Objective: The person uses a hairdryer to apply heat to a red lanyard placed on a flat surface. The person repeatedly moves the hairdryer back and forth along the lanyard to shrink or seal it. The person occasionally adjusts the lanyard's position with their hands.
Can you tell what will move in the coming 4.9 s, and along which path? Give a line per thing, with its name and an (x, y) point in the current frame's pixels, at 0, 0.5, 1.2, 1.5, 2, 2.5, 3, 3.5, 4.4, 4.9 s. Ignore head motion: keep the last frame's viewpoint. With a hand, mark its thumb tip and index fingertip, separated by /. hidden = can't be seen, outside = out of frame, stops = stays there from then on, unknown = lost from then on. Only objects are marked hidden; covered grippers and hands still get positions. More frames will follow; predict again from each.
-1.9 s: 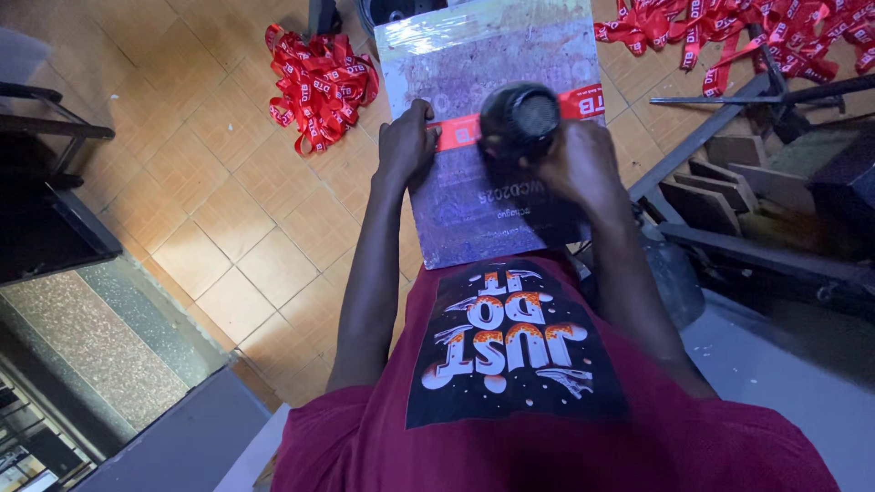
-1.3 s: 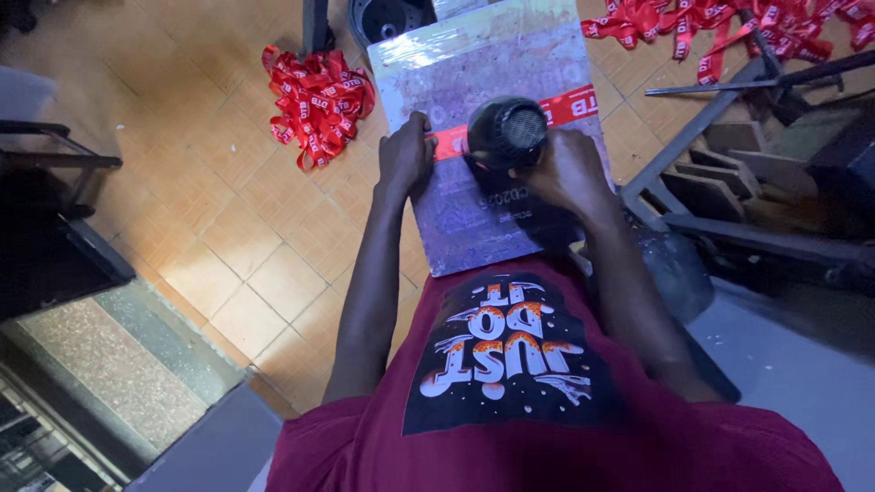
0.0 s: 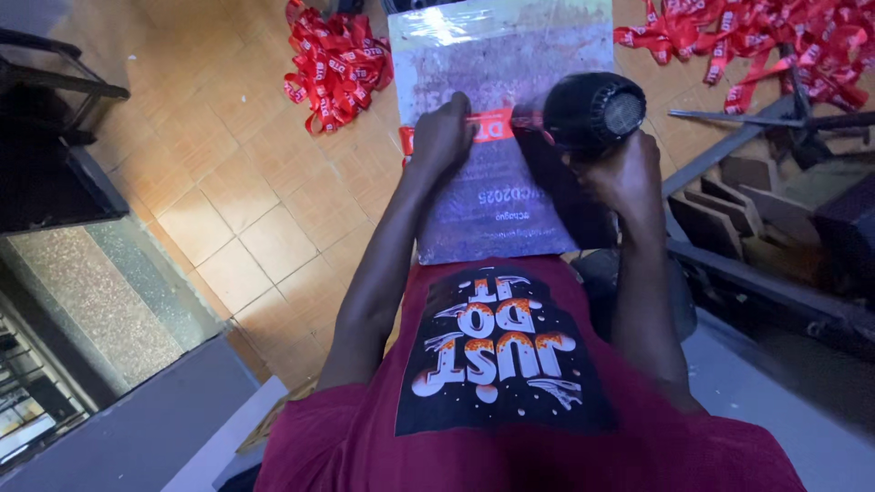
black hairdryer: (591, 113) (538, 127) (530, 121) (519, 136) (494, 131) (504, 132) (537, 125) (556, 118) (527, 121) (510, 134)
red printed lanyard: (503, 124) (478, 135) (478, 132) (470, 135) (544, 117) (453, 137) (481, 132) (495, 132) (474, 135) (459, 137)
left hand: (474, 124)/(466, 111) (444, 141)/(433, 127) (450, 144)/(437, 123) (450, 147)/(437, 122) (452, 158)/(438, 124) (456, 160)/(440, 125) (469, 136)/(461, 118) (408, 144)/(401, 136) (457, 152)/(445, 123) (457, 153)/(446, 123)
right hand: (568, 156)/(595, 153) (533, 164)/(542, 145) (536, 158)/(555, 146) (522, 176)/(546, 161) (501, 169)/(523, 154) (508, 171)/(534, 152) (527, 165)/(560, 153) (543, 161)/(579, 148) (530, 162)/(550, 147) (513, 169)/(535, 157)

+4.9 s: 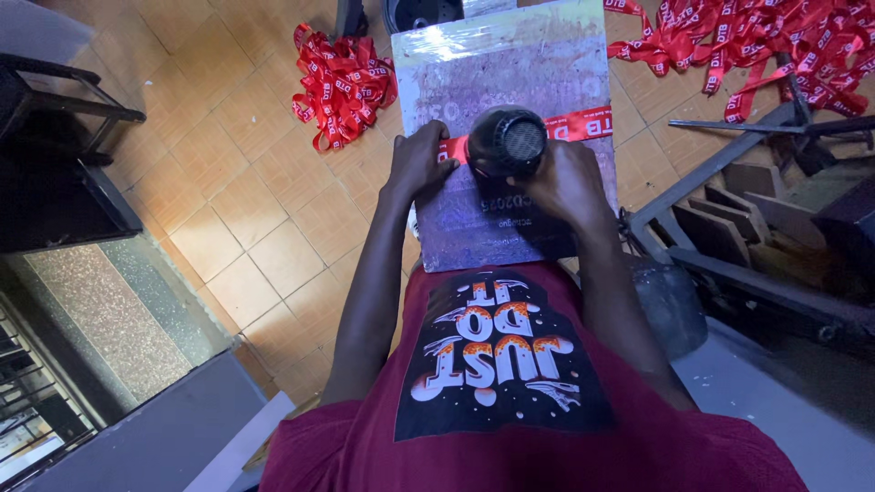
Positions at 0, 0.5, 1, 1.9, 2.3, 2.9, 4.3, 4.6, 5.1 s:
black hairdryer: (507, 144) (506, 148) (509, 144) (550, 131) (528, 126) (504, 135) (552, 146) (540, 138) (528, 135)
red printed lanyard: (459, 149) (457, 150) (462, 150) (490, 145) (474, 148) (457, 151) (496, 146) (487, 147) (474, 147)
left hand: (458, 164)/(447, 136) (457, 167)/(445, 136) (459, 172)/(445, 136) (406, 156)/(403, 152) (452, 147)/(447, 136) (454, 161)/(444, 142) (452, 161)/(447, 140) (474, 148)/(471, 130) (453, 155)/(446, 135)
right hand: (511, 177)/(532, 165) (512, 186)/(532, 170) (510, 184)/(532, 166) (546, 167)/(570, 155) (525, 164)/(546, 149) (509, 172)/(531, 158) (551, 182)/(570, 173) (533, 173)/(558, 163) (529, 174)/(552, 156)

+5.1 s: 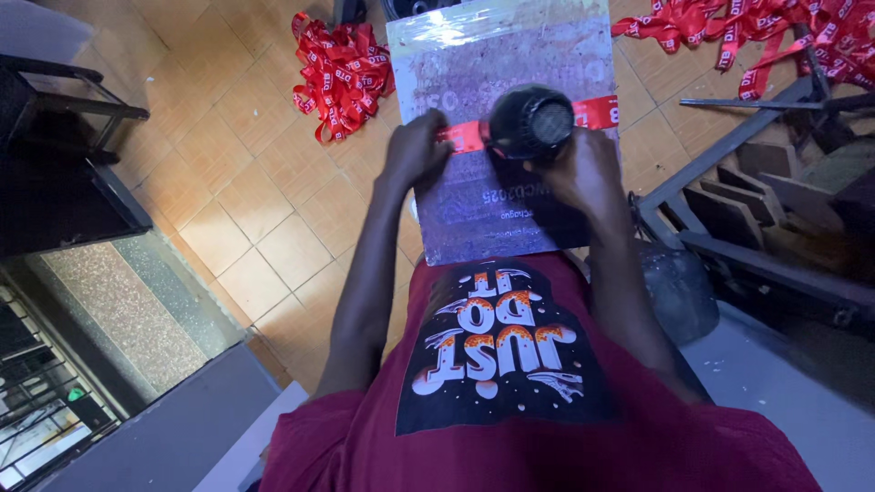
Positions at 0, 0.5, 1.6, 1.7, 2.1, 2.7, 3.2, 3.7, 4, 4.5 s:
black hairdryer: (528, 124) (559, 124) (544, 124) (551, 119) (540, 125) (550, 120) (549, 120) (525, 132) (547, 116) (544, 115)
right hand: (529, 165)/(553, 146) (542, 169)/(574, 153) (534, 168)/(561, 149) (546, 166)/(569, 143) (535, 168)/(558, 146) (544, 158)/(574, 149) (539, 156)/(572, 149) (542, 156)/(552, 152) (546, 157)/(571, 146) (541, 157)/(566, 139)

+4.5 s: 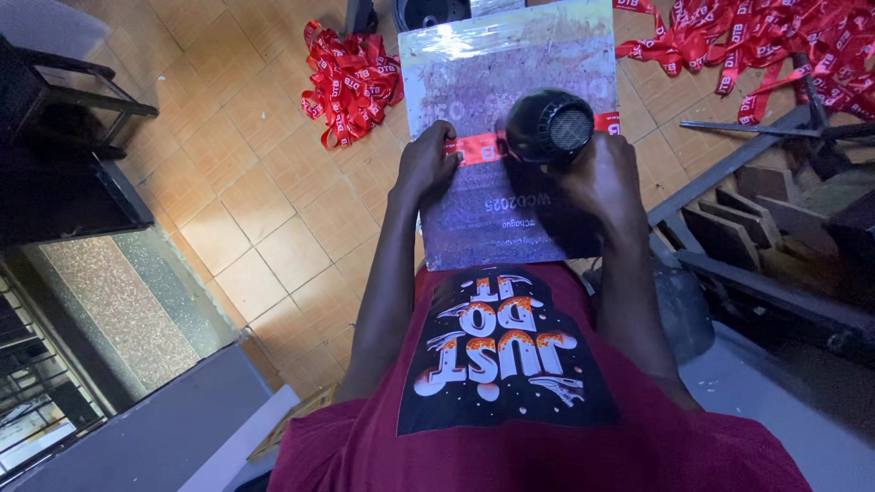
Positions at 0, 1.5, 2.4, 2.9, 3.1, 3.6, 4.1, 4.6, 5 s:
black hairdryer: (548, 128) (559, 133) (561, 140) (524, 146) (545, 134) (573, 137) (542, 157) (542, 138) (554, 133)
red printed lanyard: (489, 146) (500, 149) (497, 144) (472, 148) (486, 145) (507, 142) (490, 144) stops
left hand: (459, 155)/(451, 136) (454, 153)/(449, 137) (462, 150)/(455, 137) (465, 152)/(452, 136) (466, 154)/(444, 121) (467, 149)/(426, 107) (463, 149)/(428, 108) stops
right hand: (544, 169)/(568, 153) (561, 170)/(585, 160) (559, 178)/(584, 168) (527, 183)/(555, 171) (542, 172)/(568, 156) (573, 176)/(598, 168) (558, 194)/(569, 187) (544, 179)/(568, 163) (548, 174)/(571, 160)

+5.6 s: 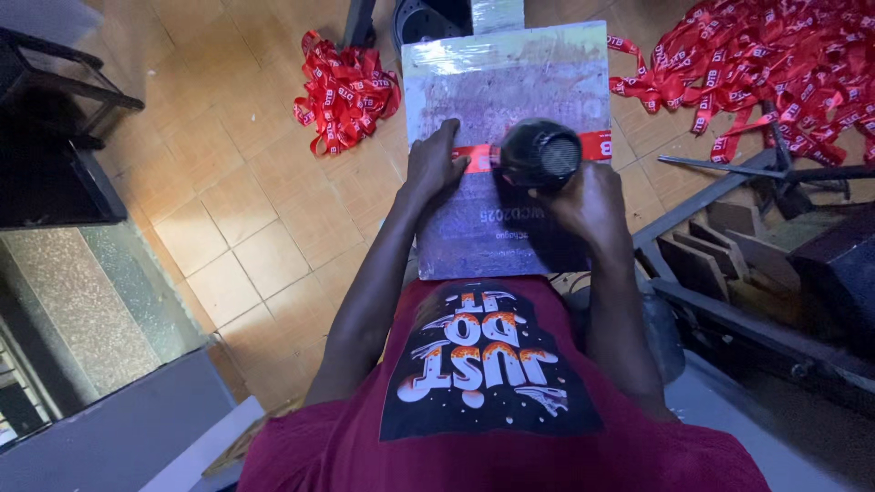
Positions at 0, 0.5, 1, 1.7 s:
black hairdryer: (539, 154) (535, 153) (560, 150) (569, 145)
red printed lanyard: (484, 157) (478, 157) (494, 154) (501, 152)
right hand: (537, 190)/(561, 183) (529, 187)/(554, 179) (549, 187)/(580, 186) (575, 184)/(584, 192)

